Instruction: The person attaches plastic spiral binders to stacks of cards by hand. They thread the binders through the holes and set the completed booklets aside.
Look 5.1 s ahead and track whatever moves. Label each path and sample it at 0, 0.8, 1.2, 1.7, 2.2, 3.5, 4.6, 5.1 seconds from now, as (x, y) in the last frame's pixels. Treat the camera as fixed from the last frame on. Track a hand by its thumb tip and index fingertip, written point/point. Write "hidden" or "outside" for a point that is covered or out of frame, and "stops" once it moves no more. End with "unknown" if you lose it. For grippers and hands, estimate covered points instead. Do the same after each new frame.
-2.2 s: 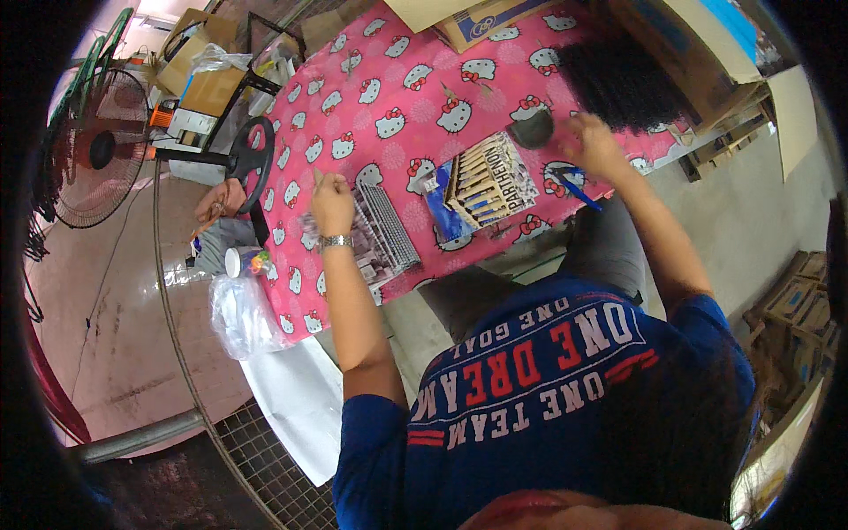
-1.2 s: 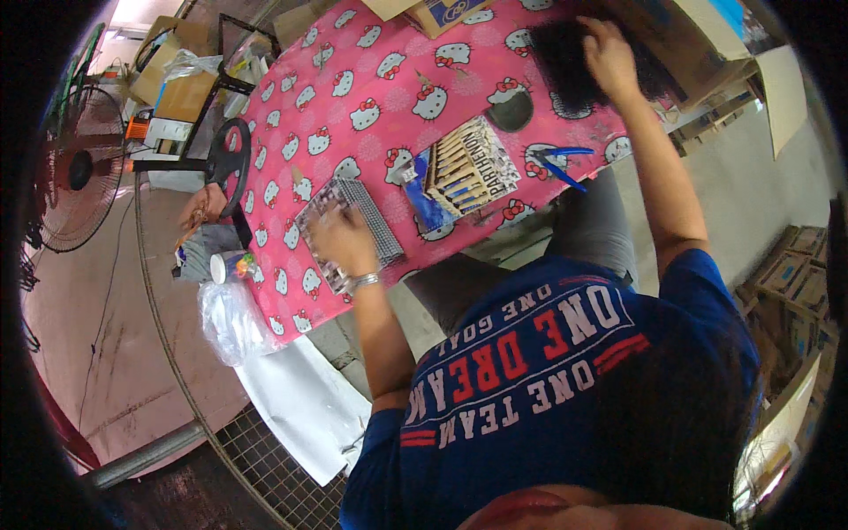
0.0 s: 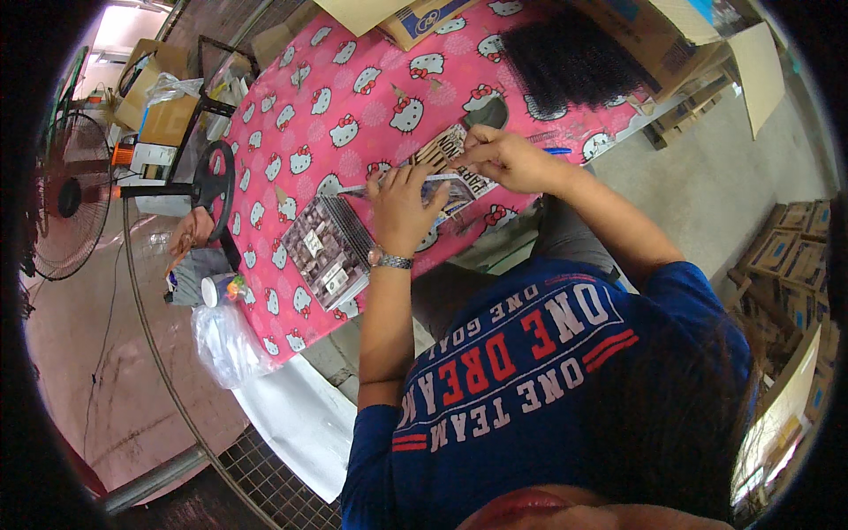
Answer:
dark green rubber pad: (486, 115) (486, 115) (475, 116) (461, 172) (471, 163) (445, 168) (425, 161) (475, 114)
Parthenon-cover booklet: (401, 189) (396, 197) (400, 191) (416, 198) (421, 192) (447, 192) (446, 188) (425, 162)
black spiral binder coil: (510, 146) (501, 171) (488, 187) (490, 197) (488, 191) (464, 191) (448, 176) (404, 144)
left hand: (443, 187)/(430, 172) (449, 188)/(447, 169) (442, 193)/(434, 175) (469, 202)/(446, 187) (449, 198)/(433, 179) (442, 196)/(420, 173) (406, 185)/(396, 173) (383, 191)/(376, 178)
right hand: (475, 169)/(455, 165) (474, 181)/(467, 163) (476, 137)/(476, 108) (470, 185)/(455, 182) (469, 177)/(452, 173) (442, 176)/(430, 176) (416, 167)/(409, 173) (501, 143)/(508, 111)

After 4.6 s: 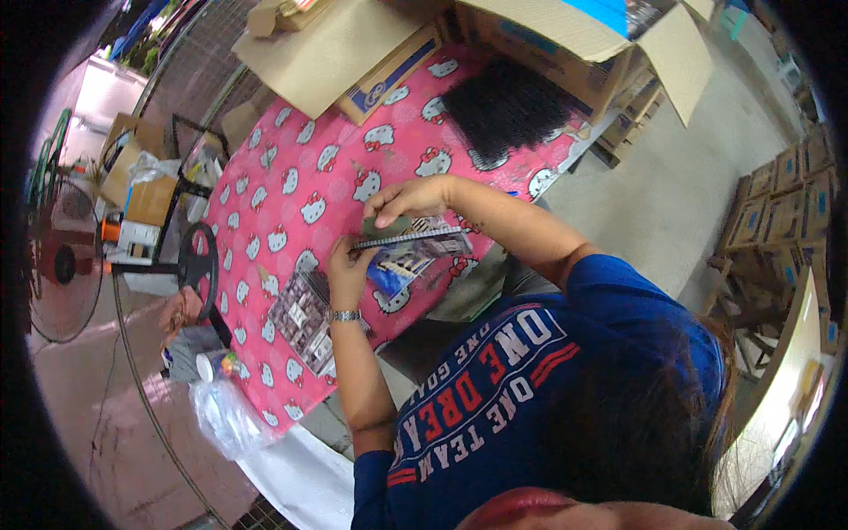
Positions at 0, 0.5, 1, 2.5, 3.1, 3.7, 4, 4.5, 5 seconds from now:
dark green rubber pad: (386, 227) (425, 176) stops
blue-handled pliers: hidden hidden (384, 274) (475, 232) stops
Parthenon-cover booklet: (411, 248) (388, 228) (387, 226) (312, 317) stops
Parthenon-cover booklet: (401, 266) (401, 266) (401, 266) (401, 266) (402, 237) (363, 248) stops
black spiral binder coil: (411, 237) (367, 214) (373, 213) (326, 302) stops
black spiral binder coil: hidden hidden hidden hidden (490, 104) (456, 200) (455, 196) (455, 205) (454, 207)
left hand: (374, 250)/(364, 241) (354, 258)/(347, 247) (364, 258)/(354, 246) (312, 362)/(303, 358) (436, 266)/(431, 249) (379, 243)/(376, 231) (399, 234)/(379, 228) (409, 235)/(385, 231) (410, 236)/(387, 234)
right hand: (379, 233)/(375, 239) (457, 198)/(458, 167) (410, 267)/(394, 243) (503, 105)/(508, 92) (482, 81)/(484, 73) (428, 225)/(413, 216) (430, 212)/(419, 205) (427, 218)/(409, 213) (430, 219)/(409, 216)

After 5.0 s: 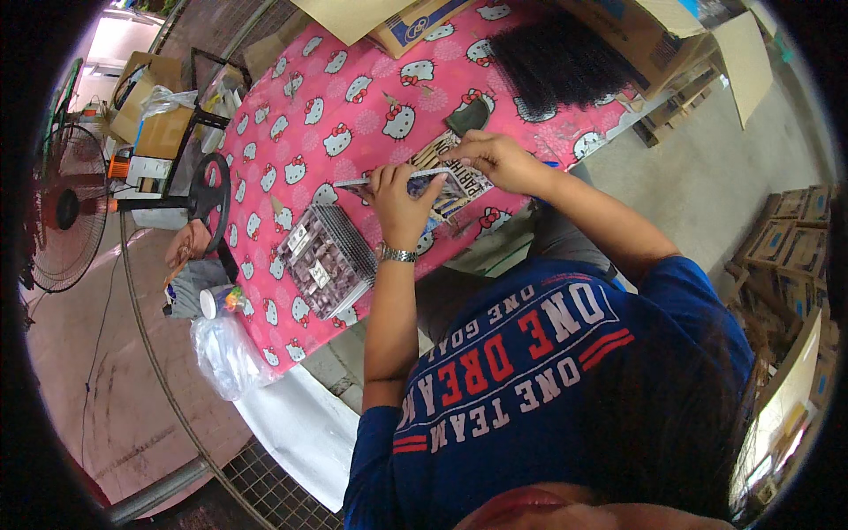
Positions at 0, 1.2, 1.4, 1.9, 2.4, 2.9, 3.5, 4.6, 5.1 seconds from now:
dark green rubber pad: (468, 117) (468, 117) (468, 117) (460, 116) (461, 164) (460, 175) (463, 170) (479, 121) (479, 121)
Parthenon-cover booklet: (392, 187) (390, 195) (389, 196) (391, 190) (406, 189) (415, 193) (427, 195) (407, 195) (406, 195)
black spiral binder coil: (496, 155) (482, 175) (482, 179) (485, 181) (488, 192) (488, 197) (489, 202) (460, 173) (459, 174)
left hand: (443, 179)/(417, 174) (442, 191)/(438, 174) (443, 188)/(437, 172) (444, 190)/(435, 173) (447, 197)/(431, 182) (452, 203)/(435, 184) (442, 201)/(426, 187) (439, 191)/(414, 186) (435, 191)/(414, 185)
right hand: (468, 164)/(446, 157) (457, 185)/(443, 159) (467, 192)/(462, 175) (461, 128)/(472, 104) (472, 171)/(440, 169) (477, 188)/(443, 183) (480, 170)/(445, 173) (451, 176)/(456, 166) (450, 184)/(451, 165)

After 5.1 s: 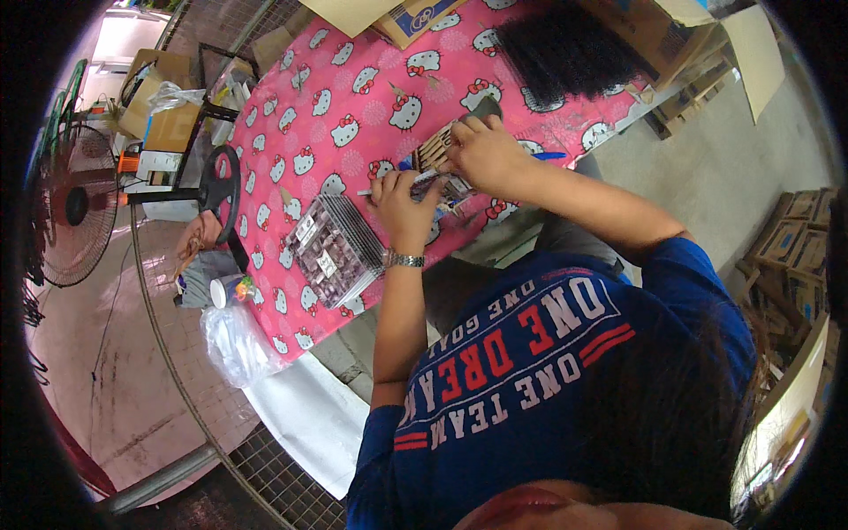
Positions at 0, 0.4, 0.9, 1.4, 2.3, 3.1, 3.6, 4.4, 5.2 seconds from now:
dark green rubber pad: (485, 110) (485, 110) (471, 119) (465, 168) (453, 171) (465, 125) (462, 114) stops
blue-handled pliers: (545, 158) (545, 158) (545, 158) (545, 158) (545, 158) (545, 158) (520, 176) (434, 184) (432, 179)
Parthenon-cover booklet: (413, 187) (414, 189) (427, 192) (440, 195) (440, 194) (449, 188) (436, 173) (420, 168) (423, 165)
black spiral binder coil: (464, 166) (464, 169) (492, 175) (493, 189) (491, 191) (492, 173) (447, 142) (445, 137) (445, 134)
left hand: (440, 183)/(418, 177) (439, 186)/(418, 179) (445, 190)/(423, 182) (446, 194)/(428, 183) (450, 193)/(429, 181) (444, 187)/(429, 178) (424, 179)/(406, 174) (417, 170)/(406, 164) (419, 170)/(410, 159)
right hand: (455, 176)/(455, 157) (455, 182)/(454, 167) (468, 129)/(471, 103) (471, 176)/(452, 172) (468, 185)/(445, 180) (457, 139)/(454, 113) (531, 183)/(525, 154) (462, 189)/(450, 150) (464, 184)/(460, 159)

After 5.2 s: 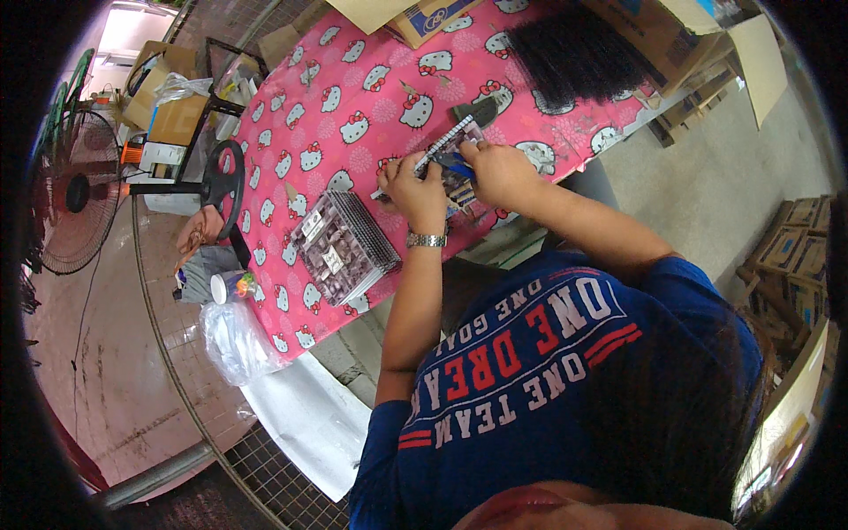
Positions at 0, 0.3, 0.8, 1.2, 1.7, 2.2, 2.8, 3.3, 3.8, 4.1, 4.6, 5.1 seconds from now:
dark green rubber pad: (476, 113) (476, 113) (471, 107) (466, 103) (481, 168) (471, 168) (447, 166) (448, 170) (438, 166) (486, 108) stops
blue-handled pliers: (457, 167) (470, 166) (556, 143) (556, 143) (556, 143) (556, 143) (556, 143) (556, 143) (556, 143) (556, 143) (517, 159) (421, 206)
Parthenon-cover booklet: (435, 162) (429, 160) (429, 130) (450, 171) (455, 194) (454, 192) (466, 192) (475, 200) (474, 196) (459, 170) (434, 152) (442, 147)
black spiral binder coil: (457, 131) (454, 131) (469, 98) (480, 143) (511, 191) (508, 190) (500, 184) (488, 197) (478, 189) (451, 149) (407, 142) (417, 146)
left hand: (431, 166)/(422, 156) (433, 163)/(422, 155) (420, 143)/(406, 135) (441, 174)/(430, 164) (458, 193)/(439, 180) (453, 192)/(441, 175) (442, 188)/(424, 174) (453, 199)/(438, 181) (447, 189)/(413, 160) (420, 179)/(401, 172) (393, 189)/(395, 197) (401, 204)/(402, 196)
right hand: (475, 182)/(472, 156) (485, 181)/(471, 155) (473, 119)/(483, 97) (464, 119)/(471, 111) (479, 167)/(470, 173) (476, 180)/(456, 171) (461, 171)/(442, 168) (456, 178)/(443, 174) (443, 172)/(429, 173) (488, 119)/(484, 86) (525, 169)/(523, 146) (429, 217)/(413, 187)

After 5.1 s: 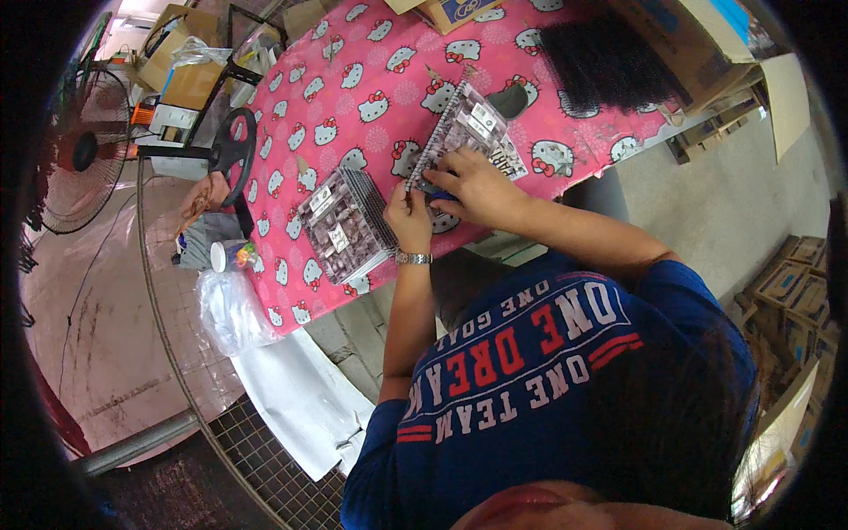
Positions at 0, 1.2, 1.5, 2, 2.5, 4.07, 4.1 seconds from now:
blue-handled pliers: (440, 193) (569, 166) (570, 159) stops
Parthenon-cover booklet: (461, 136) (329, 226) (349, 221) stops
Parthenon-cover booklet: (493, 164) (493, 164) (493, 164) (493, 164) (479, 155) (450, 158) (449, 158)
black spiral binder coil: (436, 132) (337, 217) (367, 208) stops
black spiral binder coil: hidden hidden hidden (605, 59) (566, 72) (529, 152) (529, 151)
left hand: (413, 188)/(415, 180) (295, 173)/(293, 172) (337, 198)/(323, 183) (334, 225)/(316, 214) (489, 199)/(490, 178) (474, 163)/(471, 154) (474, 162)/(470, 153)
right hand: (441, 205)/(429, 173) (548, 152)/(546, 138) (590, 62)/(600, 50) (603, 53)/(608, 45) (564, 79)/(561, 66) (500, 164)/(488, 152) (499, 165)/(488, 152)

